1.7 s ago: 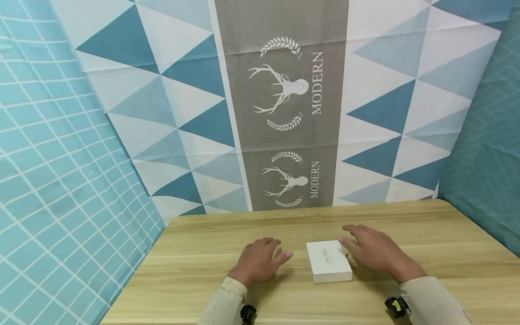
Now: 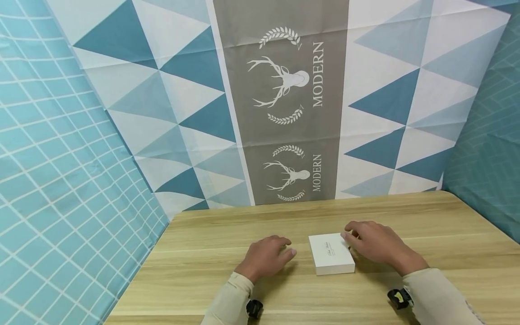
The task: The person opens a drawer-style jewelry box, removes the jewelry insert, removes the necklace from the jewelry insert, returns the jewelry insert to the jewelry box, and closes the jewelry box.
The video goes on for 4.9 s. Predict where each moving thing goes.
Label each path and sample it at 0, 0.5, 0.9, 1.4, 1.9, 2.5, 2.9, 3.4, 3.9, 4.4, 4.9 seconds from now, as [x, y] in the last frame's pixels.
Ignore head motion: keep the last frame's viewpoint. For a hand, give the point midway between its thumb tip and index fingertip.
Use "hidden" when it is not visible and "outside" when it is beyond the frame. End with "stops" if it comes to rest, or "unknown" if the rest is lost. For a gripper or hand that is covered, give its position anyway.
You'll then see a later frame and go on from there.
left hand: [289, 249] [291, 251] [293, 252] [295, 253] [298, 254] [299, 256] [301, 255] [303, 254] [308, 253] [312, 258] [316, 261]
right hand: [340, 237] [339, 238] [340, 238] [340, 240] [340, 241] [340, 242] [340, 242] [344, 247] stops

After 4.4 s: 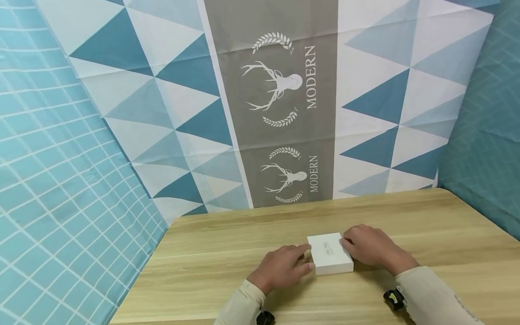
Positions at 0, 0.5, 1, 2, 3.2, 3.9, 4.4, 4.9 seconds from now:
right hand: [343, 248] [343, 248] [347, 249] [347, 252] [352, 249] [354, 248] stops

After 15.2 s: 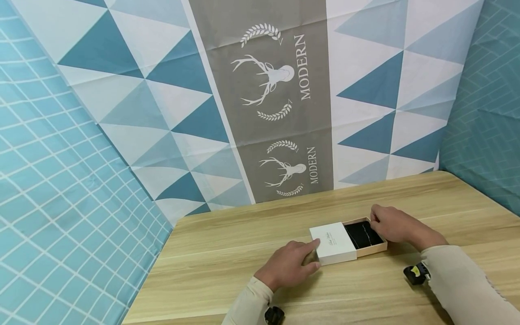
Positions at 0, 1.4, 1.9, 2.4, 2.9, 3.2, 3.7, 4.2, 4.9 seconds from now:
right hand: [370, 225] [368, 232] [366, 234] [367, 236] [369, 238] [368, 236] [367, 234] stops

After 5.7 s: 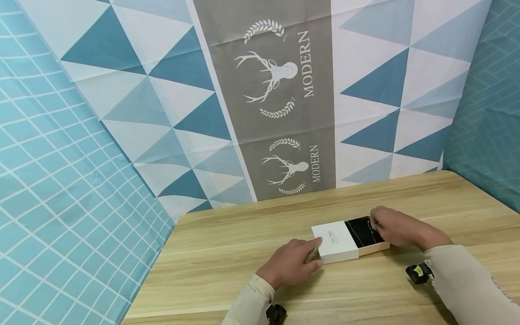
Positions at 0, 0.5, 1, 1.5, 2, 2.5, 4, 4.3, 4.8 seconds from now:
black jewelry insert with necklace: [366, 231] [366, 231] [367, 230] [367, 230] [367, 230] [366, 227] [362, 223] stops
right hand: [371, 227] [371, 226] [372, 226] [373, 226] [372, 224] [373, 221] [368, 212] stops

